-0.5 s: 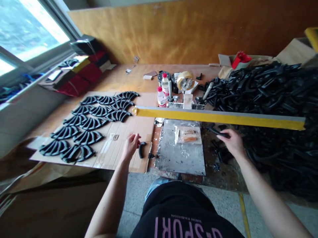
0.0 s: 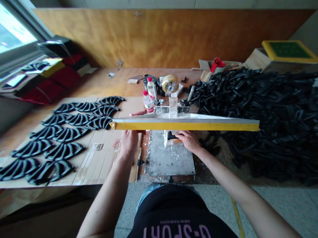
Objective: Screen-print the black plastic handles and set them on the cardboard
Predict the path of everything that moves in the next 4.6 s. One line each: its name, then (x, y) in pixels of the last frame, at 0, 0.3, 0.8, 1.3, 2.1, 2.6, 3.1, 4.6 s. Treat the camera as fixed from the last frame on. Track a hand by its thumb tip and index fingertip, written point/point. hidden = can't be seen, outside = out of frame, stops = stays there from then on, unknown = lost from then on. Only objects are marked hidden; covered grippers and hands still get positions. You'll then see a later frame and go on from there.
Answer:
screen-printing frame with yellow edge: (181, 122) (175, 148) (173, 148) (173, 148) (176, 118) (176, 118) (176, 118) (173, 147)
small wooden squeegee: (173, 106) (173, 106) (172, 135) (175, 135) (175, 105) (175, 105) (175, 105) (170, 128)
black plastic handle: (174, 137) hidden hidden hidden (173, 135) (158, 142) (124, 160) (124, 160)
black plastic handle: hidden hidden hidden hidden hidden (206, 143) (175, 137) hidden
left hand: (133, 117)/(143, 116) (145, 144)/(149, 142) (151, 150)/(150, 145) (151, 149)/(149, 144) (157, 135)/(162, 136) unknown
right hand: (181, 138)/(176, 136) (195, 123)/(192, 117) (176, 135)/(173, 136) (173, 136)/(171, 135) (174, 140)/(175, 139) (210, 139)/(205, 139) (176, 139)/(173, 137) (172, 132)/(169, 127)

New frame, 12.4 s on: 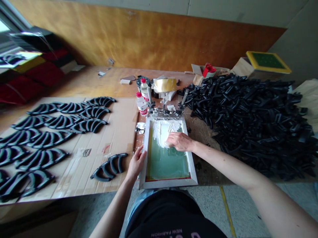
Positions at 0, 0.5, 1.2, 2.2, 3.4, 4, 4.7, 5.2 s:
screen-printing frame with yellow edge: (167, 150) (168, 151) (162, 118) stops
small wooden squeegee: (169, 141) (165, 129) (168, 107) stops
black plastic handle: (120, 163) (120, 163) (120, 163) (120, 163) (112, 163) (113, 164) (90, 138) (91, 141)
black plastic handle: (113, 165) (113, 165) (113, 165) (113, 165) (113, 165) (110, 165) (86, 139) (85, 141)
black plastic handle: (106, 169) (106, 169) (106, 169) (106, 169) (106, 169) (102, 168) (77, 140) (79, 141)
black plastic handle: (98, 175) (98, 175) (98, 175) (98, 175) (98, 175) (93, 174) (65, 142) (73, 141)
black plastic handle: hidden hidden (169, 139) (130, 160) (67, 191) (64, 186) (42, 146) (67, 143)
left hand: (146, 151)/(145, 147) (146, 150)/(143, 144) (140, 130)/(145, 127) (144, 158)/(152, 159) (93, 183)/(98, 189) (118, 172)/(109, 169) (89, 146)/(83, 142) unknown
right hand: (171, 142)/(169, 143) (166, 133)/(163, 129) (174, 139)/(172, 136) (149, 156)/(149, 156) (114, 171)/(115, 170) (113, 167)/(113, 168) (87, 156)/(85, 152) (172, 139)/(168, 138)

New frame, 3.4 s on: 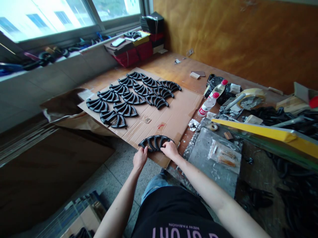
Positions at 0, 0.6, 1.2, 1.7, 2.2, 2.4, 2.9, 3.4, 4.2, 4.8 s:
screen-printing frame with yellow edge: (268, 139) (268, 139) (268, 139) (268, 139) (268, 139) (268, 139) (270, 155) (223, 168) (232, 174) (293, 160)
small wooden squeegee: (253, 120) (253, 120) (253, 120) (253, 120) (253, 120) (253, 120) (253, 120) (242, 138) (239, 151) (263, 128)
black plastic handle: (163, 141) (164, 142) (156, 112) (157, 114) stops
black plastic handle: (157, 142) (159, 140) (152, 110) stops
black plastic handle: (152, 143) (154, 140) (148, 108) (151, 111) stops
black plastic handle: (147, 143) (149, 140) (143, 106) (151, 110) stops
black plastic handle: (142, 145) (143, 140) (138, 103) (152, 111) stops
black plastic handle: hidden hidden hidden hidden (267, 193) (257, 167) (232, 157) hidden hidden (231, 157)
left hand: (147, 147)/(146, 153) (164, 151)/(159, 144) (153, 117)/(150, 112) unknown
right hand: (163, 149)/(163, 147) (164, 145)/(162, 145) (151, 125)/(151, 121) (233, 159)/(228, 155) (268, 198)/(266, 193) (254, 176)/(252, 168) (236, 164)/(236, 156) (240, 142)/(240, 136) (233, 154)/(232, 148) (236, 160)/(239, 154)

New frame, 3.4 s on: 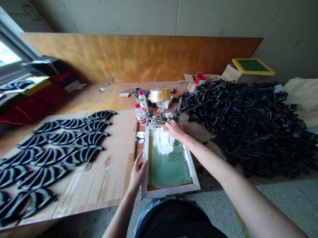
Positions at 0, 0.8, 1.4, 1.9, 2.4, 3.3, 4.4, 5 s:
screen-printing frame with yellow edge: (168, 157) (169, 158) (168, 130) (164, 127) (164, 127) (168, 158) (169, 129) (167, 126)
small wooden squeegee: (166, 126) (163, 139) (164, 115) (164, 115) (164, 115) (164, 133) (163, 117) (163, 117)
black plastic handle: hidden hidden (169, 144) (125, 165) (123, 174) stops
black plastic handle: hidden hidden hidden (202, 149) (171, 144) hidden (167, 145) (143, 161)
left hand: (147, 161)/(142, 154) (146, 160)/(143, 154) (135, 131)/(140, 129) (131, 168)/(130, 175) (128, 139)/(131, 141) (148, 161)/(145, 156) (128, 130)/(137, 128) unknown
right hand: (167, 130)/(165, 126) (165, 142)/(163, 139) (174, 143)/(174, 138) (196, 145)/(196, 142) (174, 146)/(169, 145) (166, 135)/(164, 135) (185, 126)/(184, 124) (194, 144)/(196, 142)

